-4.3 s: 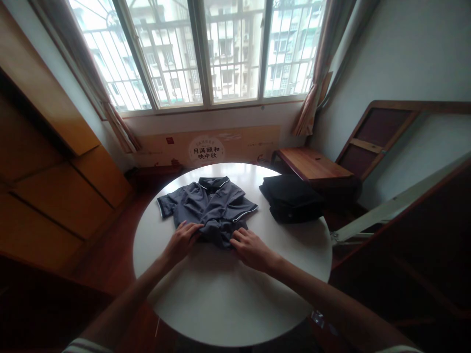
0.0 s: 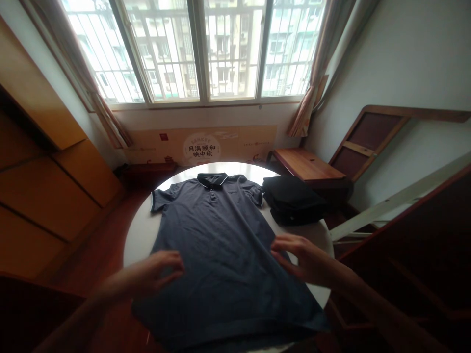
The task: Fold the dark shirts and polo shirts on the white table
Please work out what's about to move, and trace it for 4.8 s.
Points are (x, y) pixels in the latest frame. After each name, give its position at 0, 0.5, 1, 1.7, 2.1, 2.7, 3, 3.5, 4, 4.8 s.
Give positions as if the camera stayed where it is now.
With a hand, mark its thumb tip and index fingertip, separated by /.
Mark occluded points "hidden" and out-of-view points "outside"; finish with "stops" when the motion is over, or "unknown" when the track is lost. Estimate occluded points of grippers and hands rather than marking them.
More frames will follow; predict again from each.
dark blue-gray polo shirt with white trim: (217, 247) (212, 238) (219, 231) (212, 231) (213, 231) (216, 234) (216, 234) (218, 234) (219, 237) (215, 233)
right hand: (271, 254)/(268, 260) (213, 192)/(217, 186) (232, 176)/(234, 174) (171, 306)/(160, 273) (168, 330)/(153, 291) (168, 328)/(153, 291) (169, 334)/(154, 295) (233, 182)/(236, 182) (249, 175)/(253, 173) (223, 178)/(223, 176)

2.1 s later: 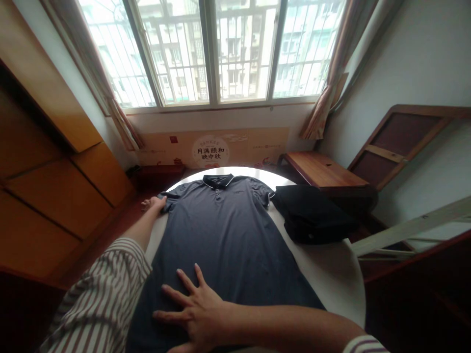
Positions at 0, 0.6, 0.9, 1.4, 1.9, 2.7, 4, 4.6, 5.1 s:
dark blue-gray polo shirt with white trim: (219, 247) (222, 248) (223, 248) (225, 248) (226, 249) (222, 244) (219, 252) (222, 260) (221, 260)
right hand: outside/(152, 316) outside/(152, 315) outside/(153, 319) (242, 190)/(246, 190) (259, 182)/(264, 180) (231, 185)/(232, 182) (323, 329)/(300, 308) (355, 336)/(328, 323) (354, 343)/(325, 332)

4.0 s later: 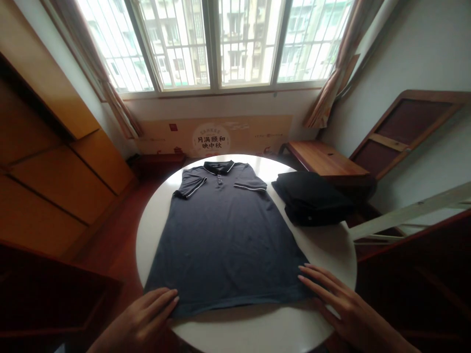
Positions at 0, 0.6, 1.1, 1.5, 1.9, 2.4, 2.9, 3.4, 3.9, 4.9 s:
dark blue-gray polo shirt with white trim: (223, 232) (226, 238) (224, 239) (225, 240) (226, 241) (224, 236) (222, 208) (222, 207) (221, 204) (222, 202)
left hand: (158, 319)/(183, 305) (128, 345)/(147, 315) (127, 337)/(153, 328) (132, 322)/(157, 304) (125, 325)/(146, 310) (118, 232)/(128, 222) (180, 173)/(176, 178) (195, 174)/(195, 173) (208, 181)/(206, 175) (222, 226)/(232, 219)
right hand: (317, 297)/(297, 280) (346, 300)/(321, 291) (344, 306)/(318, 298) (344, 302)/(319, 295) (349, 301)/(324, 297) (344, 228)/(331, 223) (272, 172)/(268, 172) (251, 177)/(249, 173) (227, 184)/(231, 176) (252, 229)/(247, 229)

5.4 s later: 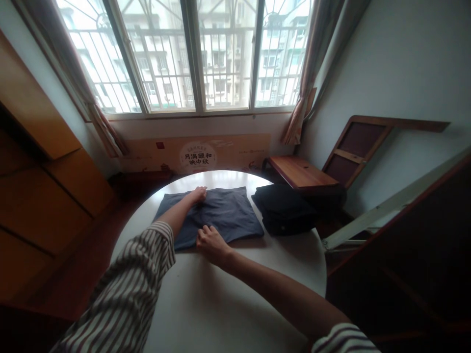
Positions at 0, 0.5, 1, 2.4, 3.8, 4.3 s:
left hand: (209, 195)/(208, 190) (206, 193)/(207, 191) (211, 197)/(215, 192) (181, 206)/(181, 200) (213, 190)/(209, 192) (178, 166)/(180, 167)
right hand: (200, 244)/(200, 244) (201, 239)/(201, 238) (209, 217)/(210, 220) unknown

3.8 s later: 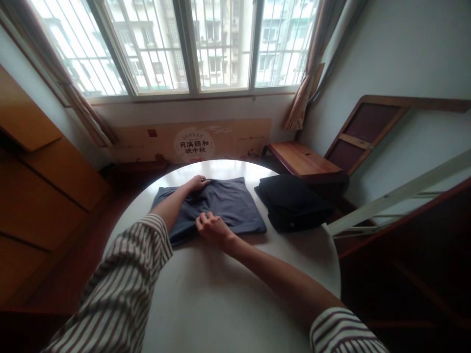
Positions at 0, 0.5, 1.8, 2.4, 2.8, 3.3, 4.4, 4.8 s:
dark blue-gray polo shirt with white trim: (208, 208) (207, 227) (215, 252) (218, 244) (214, 230) (217, 243) (216, 242) (216, 250)
left hand: (212, 182)/(208, 184) (169, 158)/(171, 158) (201, 201)/(196, 200) (198, 212)/(196, 209) (196, 200)/(193, 197) (189, 217)/(183, 220) (203, 222)/(203, 210) (218, 212)/(219, 202)
right hand: (204, 223)/(200, 221) (255, 217)/(242, 214) (267, 255)/(246, 256) (223, 316)/(211, 278) (232, 258)/(220, 250) (244, 291)/(228, 283) (200, 323)/(197, 269) (225, 250)/(224, 229)

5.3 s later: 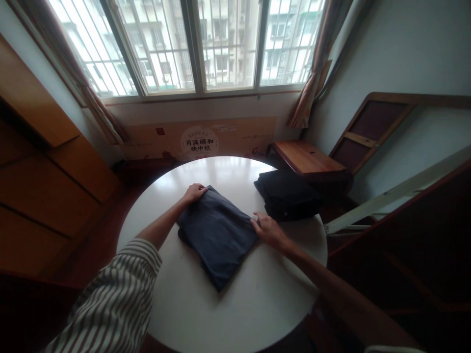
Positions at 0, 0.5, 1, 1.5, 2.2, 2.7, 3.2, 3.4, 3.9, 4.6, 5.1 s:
dark blue-gray polo shirt with white trim: (219, 233) (222, 238) (224, 256) (225, 254) (224, 257) (224, 254) (226, 252) (227, 253) (231, 271) (225, 250) (225, 256)
left hand: (207, 189)/(205, 190) (229, 289)/(231, 258) (186, 241)/(190, 239) (202, 230)/(200, 226) (203, 231)/(206, 219) (208, 210)/(202, 209) (204, 200)/(202, 192) (198, 215)/(193, 202) (194, 306)/(208, 313) (193, 226)/(186, 221) (208, 239)/(196, 221)
right hand: (253, 221)/(253, 212) (261, 249)/(254, 248) (235, 246)/(242, 257) (203, 207)/(201, 205) (211, 220)/(207, 210) (233, 202)/(239, 202) (236, 207)/(235, 198) (245, 212)/(242, 204) (269, 275)/(254, 278) (242, 230)/(249, 228) (239, 243)/(246, 221)

